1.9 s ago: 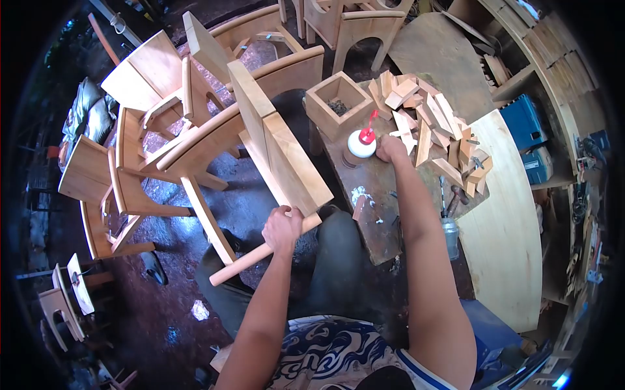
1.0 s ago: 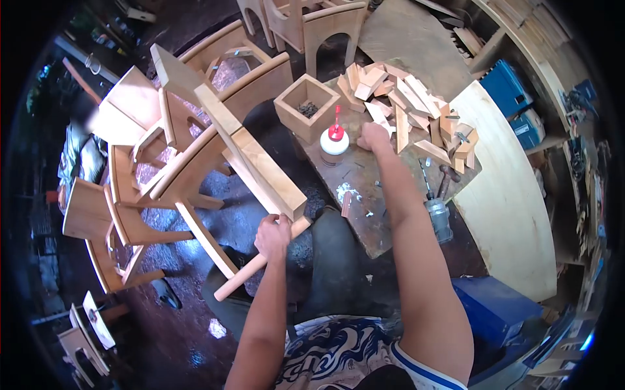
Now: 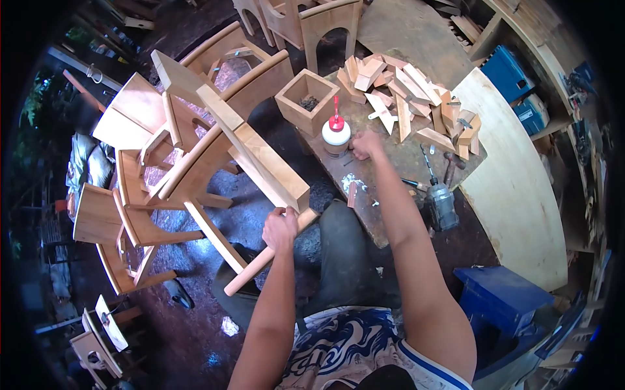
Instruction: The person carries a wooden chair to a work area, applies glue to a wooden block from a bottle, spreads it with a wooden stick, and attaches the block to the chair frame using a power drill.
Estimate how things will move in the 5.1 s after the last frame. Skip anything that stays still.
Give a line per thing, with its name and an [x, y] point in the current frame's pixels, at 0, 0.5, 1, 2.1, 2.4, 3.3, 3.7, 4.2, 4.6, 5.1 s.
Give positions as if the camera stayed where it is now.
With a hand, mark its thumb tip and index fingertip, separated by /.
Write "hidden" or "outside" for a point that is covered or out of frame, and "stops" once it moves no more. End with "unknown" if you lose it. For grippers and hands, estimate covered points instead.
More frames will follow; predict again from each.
glue bottle with red nozzle: [336, 135] [345, 130] [387, 130] stops
handful of dark screws: hidden hidden hidden hidden hidden hidden hidden hidden [319, 84] [348, 139]
right hand: [355, 145]/[353, 145] [335, 140]/[351, 122] [374, 141]/[396, 134] [309, 102]/[308, 99] [311, 101]/[310, 97] [306, 100]/[308, 97] [310, 101]/[310, 96] [309, 97]/[309, 95] [315, 79]/[313, 78] [350, 130]/[348, 127]

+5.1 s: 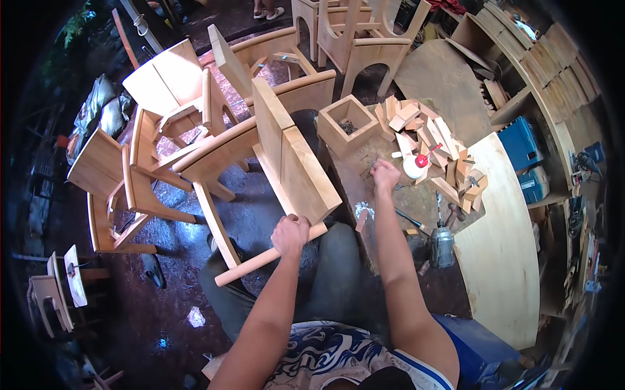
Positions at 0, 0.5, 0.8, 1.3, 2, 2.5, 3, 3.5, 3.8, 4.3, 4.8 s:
wooden block with metal bracket: hidden hidden [425, 169] [425, 169] [425, 169] [425, 169] [425, 169] [425, 165] [430, 161] [491, 209] [338, 320]
left hand: [301, 219]/[296, 219] [300, 219]/[295, 219] [302, 302]/[303, 302] [275, 374]/[284, 371] [265, 374]/[272, 371] [268, 339]/[276, 333] [353, 303]/[358, 303] [356, 291]/[357, 297] [354, 288]/[356, 296] [353, 294]/[357, 292] [325, 314]/[334, 303]
right hand: [376, 162]/[375, 159] [369, 204]/[369, 203] [340, 287]/[344, 290] [354, 273]/[354, 272] [393, 230]/[393, 231] [354, 266]/[354, 264] [385, 299]/[386, 287] [430, 175]/[433, 179] [426, 177]/[438, 181] [493, 225]/[487, 229] [372, 318]/[368, 317]

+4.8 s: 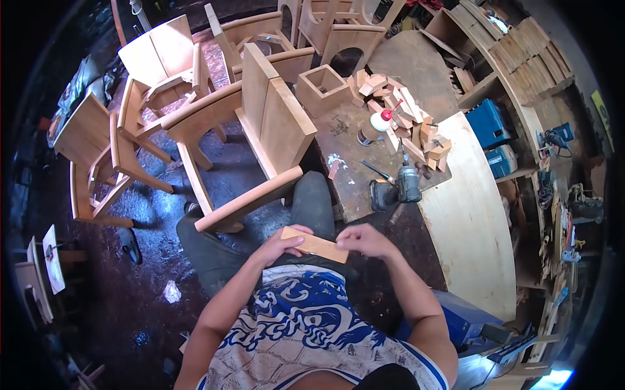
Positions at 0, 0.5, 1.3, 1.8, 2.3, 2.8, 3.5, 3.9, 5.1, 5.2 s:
wooden block with metal bracket: [315, 246] [293, 248] [296, 246] [296, 246] [297, 248] [323, 204] [330, 199] stops
cordless power drill: [405, 184] [405, 184] [405, 184] [405, 184] [405, 184] [405, 185] [407, 208] [386, 204] [379, 195] [378, 195]
dark screw: hidden hidden hidden hidden hidden hidden [369, 184] [349, 198] [340, 195] [340, 195]
left hand: [303, 238]/[311, 232] [280, 249]/[284, 242] [292, 262]/[286, 245] [292, 261]/[285, 245] [294, 263]/[284, 250] [319, 219]/[307, 210] [328, 210]/[315, 199] [323, 211]/[315, 199] stops
right hand: [348, 244]/[345, 245] [411, 130]/[408, 119] [398, 128]/[395, 122] [398, 131]/[391, 126] [413, 153]/[408, 145] [385, 195]/[395, 186] [397, 225]/[399, 210] [389, 223]/[387, 207] [384, 215]/[378, 196] [384, 213]/[378, 195]

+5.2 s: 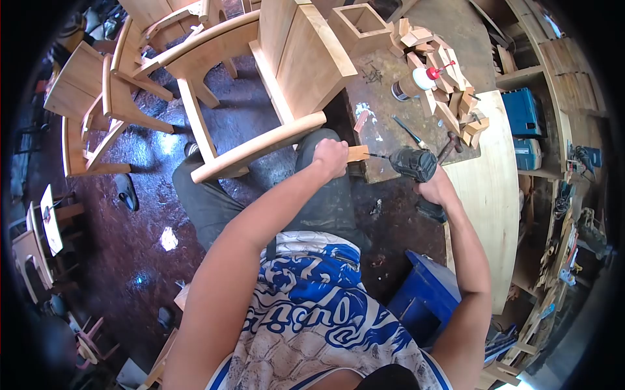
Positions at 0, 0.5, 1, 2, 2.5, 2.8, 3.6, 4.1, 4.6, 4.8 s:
cordless power drill: [415, 165] [411, 164] [415, 160] [412, 161] [407, 160] [408, 158] [403, 154] [410, 155] [423, 149] [450, 148]
dark screw: [368, 154] [368, 153] [368, 151] [368, 151] [368, 152] [368, 152] [366, 151] [368, 151] [366, 151] [357, 143]
right hand: [416, 186]/[413, 163] [419, 180]/[415, 166] [420, 180]/[415, 163] [420, 176]/[415, 164] [418, 176]/[417, 165] [416, 176]/[418, 166] [403, 171]/[412, 161] [407, 174]/[409, 158] [427, 175]/[423, 158] [440, 173]/[438, 158]

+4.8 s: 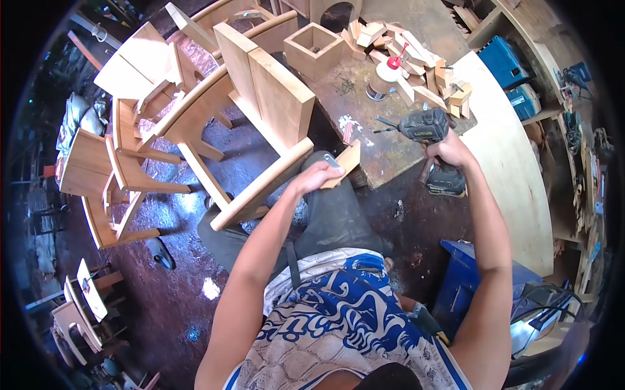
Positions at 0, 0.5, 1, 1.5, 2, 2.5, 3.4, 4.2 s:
wooden block with metal bracket: [341, 165] [323, 168] [293, 202] [297, 204] [330, 187] [343, 174] stops
dark screw: [346, 155] [311, 143] [296, 167] [280, 191] [315, 180] [331, 175] stops
dark screw: hidden hidden hidden hidden hidden [382, 115] [420, 92] [421, 93]
left hand: [344, 172]/[341, 177] [309, 168]/[323, 161] [279, 208]/[292, 197] [301, 213]/[284, 187] [336, 196]/[316, 176] [347, 183]/[331, 165] [348, 183]/[337, 168] [347, 183]/[336, 170]
right hand: [428, 155]/[421, 142] [420, 139]/[425, 138] [407, 152]/[419, 157] [346, 95]/[344, 91] [344, 94]/[345, 92] [391, 109]/[387, 99] [421, 78]/[416, 76] [421, 82]/[414, 84]

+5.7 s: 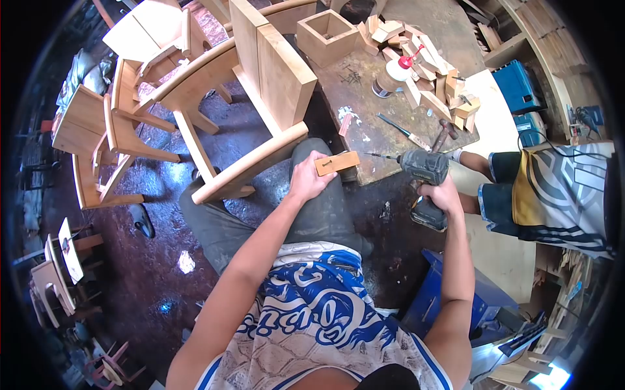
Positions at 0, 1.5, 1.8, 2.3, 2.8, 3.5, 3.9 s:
cordless power drill: [425, 168] [405, 157] [405, 155] [405, 156] [397, 154] stops
dark screw: [372, 154] [360, 157] stops
right hand: [422, 189]/[420, 171] [411, 182]/[405, 165] [410, 181]/[404, 164] [411, 181]/[406, 164] [406, 175]/[399, 158] stops

